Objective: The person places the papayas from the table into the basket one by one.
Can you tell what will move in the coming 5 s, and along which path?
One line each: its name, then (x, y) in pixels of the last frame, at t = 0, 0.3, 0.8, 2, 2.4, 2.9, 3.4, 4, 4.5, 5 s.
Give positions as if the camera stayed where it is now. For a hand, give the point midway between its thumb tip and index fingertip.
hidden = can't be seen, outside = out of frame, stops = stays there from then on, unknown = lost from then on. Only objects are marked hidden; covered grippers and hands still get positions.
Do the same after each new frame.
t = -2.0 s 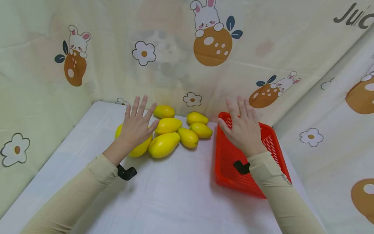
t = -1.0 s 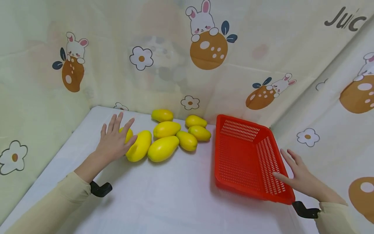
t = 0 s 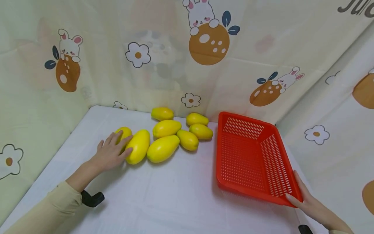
red plastic basket: (255, 159) (254, 159) (252, 160) (245, 157) (246, 157) (246, 157) (246, 157) (246, 157) (246, 157) (243, 156)
large yellow papaya: (138, 147) (138, 147) (141, 146) (140, 147) (140, 146) (141, 144) (140, 143) (144, 143) (150, 142) (152, 143)
left hand: (140, 142) (140, 142) (149, 147) (149, 148) (150, 147) (149, 146) (149, 146) (153, 145) (157, 146) (159, 145)
right hand: (293, 179) (292, 180) (288, 182) (280, 179) (281, 179) (281, 179) (281, 179) (282, 180) (281, 180) (278, 178)

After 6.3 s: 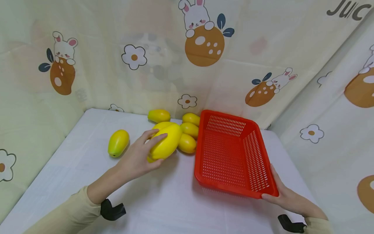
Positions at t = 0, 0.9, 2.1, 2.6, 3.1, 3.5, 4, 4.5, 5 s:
large yellow papaya: (165, 143) (185, 150) (207, 153) (210, 154) (213, 161) (216, 164) stops
left hand: (172, 147) (190, 155) (211, 158) (215, 159) (216, 158) (210, 151) (178, 124) (167, 122) (172, 130)

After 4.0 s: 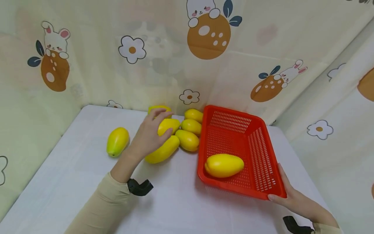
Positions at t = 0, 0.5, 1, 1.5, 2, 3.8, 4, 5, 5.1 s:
red plastic basket: (239, 153) (238, 154) (237, 154) (235, 155) (232, 156) hidden (222, 156) stops
yellow papaya with green tip: (167, 128) (167, 128) (167, 128) (164, 130) (163, 130) (159, 128) (158, 127) (148, 116) (147, 115)
left hand: (180, 123) (169, 120) (173, 128) (172, 132) (171, 128) (168, 125) (167, 124) (157, 114) (156, 113)
right hand: (276, 175) (275, 176) (274, 177) (272, 177) (268, 177) unknown

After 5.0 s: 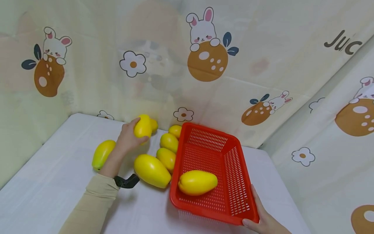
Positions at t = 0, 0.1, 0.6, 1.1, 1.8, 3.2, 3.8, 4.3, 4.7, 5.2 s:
yellow papaya with green tip: (143, 129) (142, 127) (141, 123) (143, 118) (149, 115) (171, 127) (180, 135) (185, 141) (190, 145) (199, 150)
left hand: (151, 127) (150, 126) (149, 122) (152, 117) (158, 116) (179, 129) (188, 137) (193, 143) (198, 147) (208, 156)

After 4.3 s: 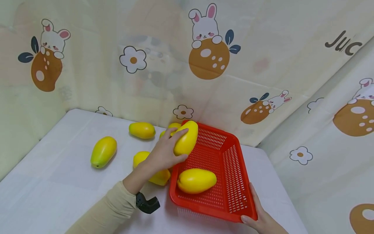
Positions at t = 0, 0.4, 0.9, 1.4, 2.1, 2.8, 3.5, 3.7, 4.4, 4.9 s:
yellow papaya with green tip: (185, 139) (190, 143) (200, 149) (212, 165) (220, 184) (217, 188) (211, 172) stops
left hand: (193, 141) (198, 145) (208, 154) (217, 173) (221, 190) (216, 179) (205, 155) (189, 137) (126, 127) (117, 142)

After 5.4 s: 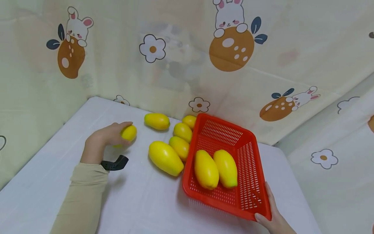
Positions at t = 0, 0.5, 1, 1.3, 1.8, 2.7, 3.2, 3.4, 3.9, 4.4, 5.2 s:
yellow-green papaya: (124, 136) (128, 134) (128, 132) (128, 128) (126, 119) (130, 110) (133, 106) (136, 106) (145, 107) (157, 109) (172, 116)
left hand: (140, 133) (143, 132) (143, 131) (141, 126) (138, 118) (143, 109) (147, 105) (149, 105) (159, 106) (170, 110) (184, 118)

